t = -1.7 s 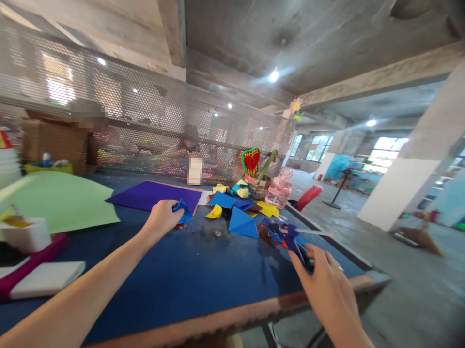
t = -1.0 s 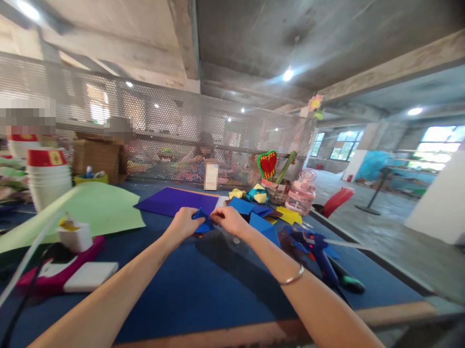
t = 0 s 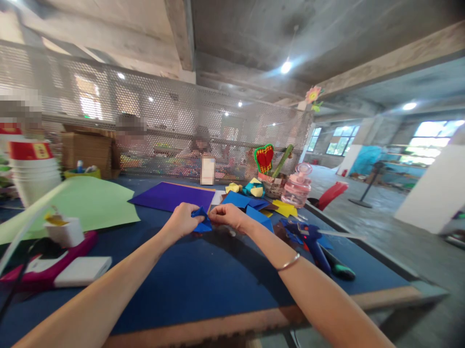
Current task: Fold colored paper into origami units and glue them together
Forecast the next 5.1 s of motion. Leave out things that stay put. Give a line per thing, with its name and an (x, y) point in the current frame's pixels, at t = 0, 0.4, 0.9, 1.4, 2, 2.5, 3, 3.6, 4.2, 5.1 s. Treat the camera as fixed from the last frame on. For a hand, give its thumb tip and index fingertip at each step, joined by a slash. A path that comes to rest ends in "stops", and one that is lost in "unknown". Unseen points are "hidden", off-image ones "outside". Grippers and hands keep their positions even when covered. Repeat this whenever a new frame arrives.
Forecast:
small blue folded origami unit: (201, 221) (200, 221) (199, 219) (197, 217) (197, 218) (197, 221) (195, 213) (198, 207) (205, 209) (204, 220)
left hand: (204, 219)/(203, 222) (202, 219)/(203, 221) (204, 220)/(204, 219) (204, 219)/(202, 218) (202, 220)/(202, 219) (203, 224)/(202, 222) (201, 212)/(199, 211) (201, 212)/(202, 199) (209, 214)/(206, 205) (204, 217)/(206, 215)
right hand: (206, 218)/(212, 222) (206, 216)/(206, 220) (206, 215)/(206, 218) (207, 216)/(204, 218) (206, 216)/(204, 219) (207, 219)/(204, 221) (210, 213)/(203, 217) (199, 216)/(202, 225) (212, 211)/(210, 211) (207, 215)/(203, 214)

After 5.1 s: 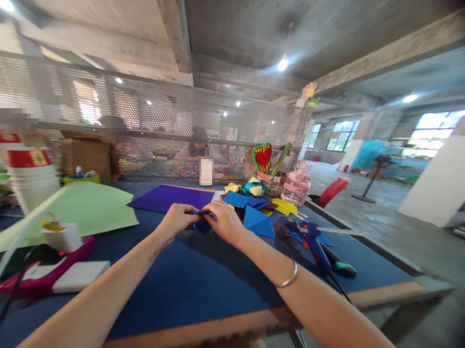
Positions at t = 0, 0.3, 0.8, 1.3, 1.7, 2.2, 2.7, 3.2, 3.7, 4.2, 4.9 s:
dark blue hot glue gun: (308, 234) (308, 234) (308, 234) (308, 234) (308, 234) (308, 234) (308, 234) (308, 234) (292, 229) (276, 224) (232, 227)
right hand: (205, 215)/(201, 215) (205, 213)/(202, 215) (204, 214)/(196, 214) (204, 213)/(201, 216) (208, 212)/(204, 215) (206, 210)/(204, 213) (209, 209)/(205, 213) (273, 252)/(265, 245) unknown

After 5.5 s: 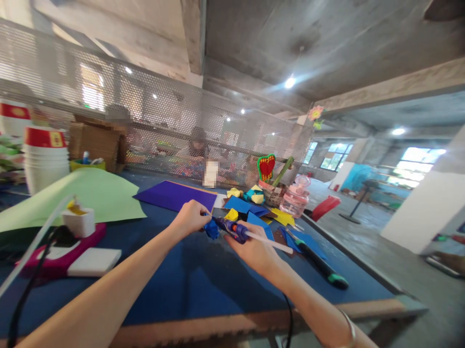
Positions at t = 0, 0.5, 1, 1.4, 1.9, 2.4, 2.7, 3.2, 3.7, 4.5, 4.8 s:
small blue folded origami unit: (211, 228) (211, 230) (212, 231) (212, 231) (212, 228) (211, 230) (211, 230) (211, 230) (212, 229) (213, 235) (212, 237)
dark blue hot glue gun: (235, 231) (236, 233) (237, 233) (236, 233) (259, 229) (301, 233) (297, 238) (301, 239) stops
right hand: (228, 235)/(232, 239) (229, 234)/(233, 241) (229, 235)/(233, 241) (229, 235)/(232, 240) (251, 234)/(254, 231) (291, 230)/(293, 234) (293, 240)/(302, 252) (313, 249)/(321, 251) (253, 229)/(250, 234) (219, 226)/(219, 229) (219, 229)/(219, 233)

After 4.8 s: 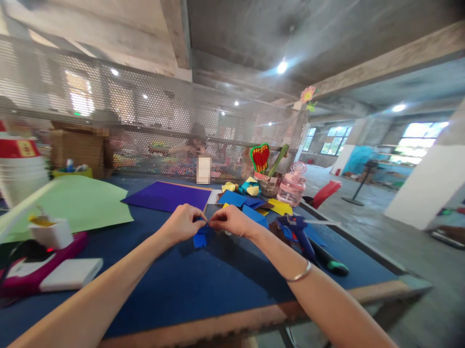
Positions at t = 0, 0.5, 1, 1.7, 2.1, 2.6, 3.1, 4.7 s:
small blue folded origami unit: (202, 235) (198, 236) (201, 228) (208, 221) (207, 217) (210, 213) (206, 219) (205, 221)
left hand: (204, 223)/(207, 224) (201, 225)/(206, 227) (201, 216)/(203, 221) (204, 213)/(206, 213) (199, 212)/(199, 216) (205, 212)/(202, 211) (210, 212)/(210, 211) (204, 215)/(205, 214)
right hand: (208, 226)/(210, 229) (208, 229)/(207, 232) (210, 214)/(206, 224) (209, 222)/(212, 228) (209, 210)/(209, 224) (213, 216)/(209, 219) (213, 218)/(210, 218) (298, 233)/(300, 226)

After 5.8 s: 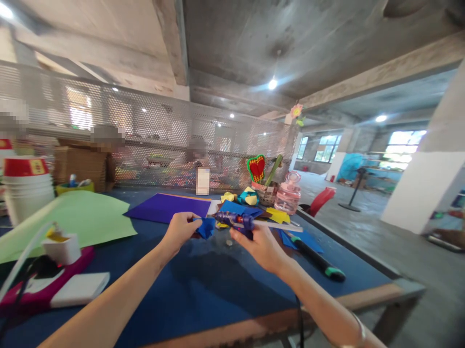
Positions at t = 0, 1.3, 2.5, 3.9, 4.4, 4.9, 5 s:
small blue folded origami unit: (206, 227) (206, 233) (206, 234) stops
dark blue hot glue gun: (240, 224) (230, 230) (229, 234) (294, 235) (298, 236) (299, 240) (301, 238)
right hand: (233, 231)/(232, 233) (225, 236)/(226, 232) (227, 240)/(229, 237) (293, 241)/(301, 254) (298, 242)/(304, 251) (303, 258)/(301, 248) (280, 253)/(271, 249)

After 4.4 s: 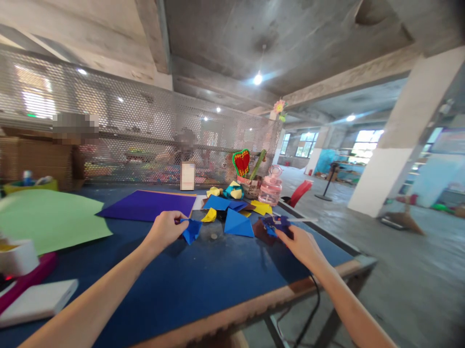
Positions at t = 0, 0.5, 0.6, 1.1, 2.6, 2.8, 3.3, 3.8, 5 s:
small blue folded origami unit: (191, 231) (192, 231) (192, 231) (190, 229) (190, 238) (189, 239) stops
left hand: (187, 223)/(189, 224) (188, 223)/(189, 225) (188, 224)/(190, 225) (187, 221)/(189, 224) (190, 230)/(192, 231) stops
right hand: (278, 230)/(283, 238) (281, 244)/(281, 236) (261, 242)/(253, 239) (195, 220)/(192, 218) (204, 232)/(196, 234) (201, 230)/(199, 234) (196, 227)/(201, 233) (198, 229)/(199, 234) (198, 231)/(195, 233)

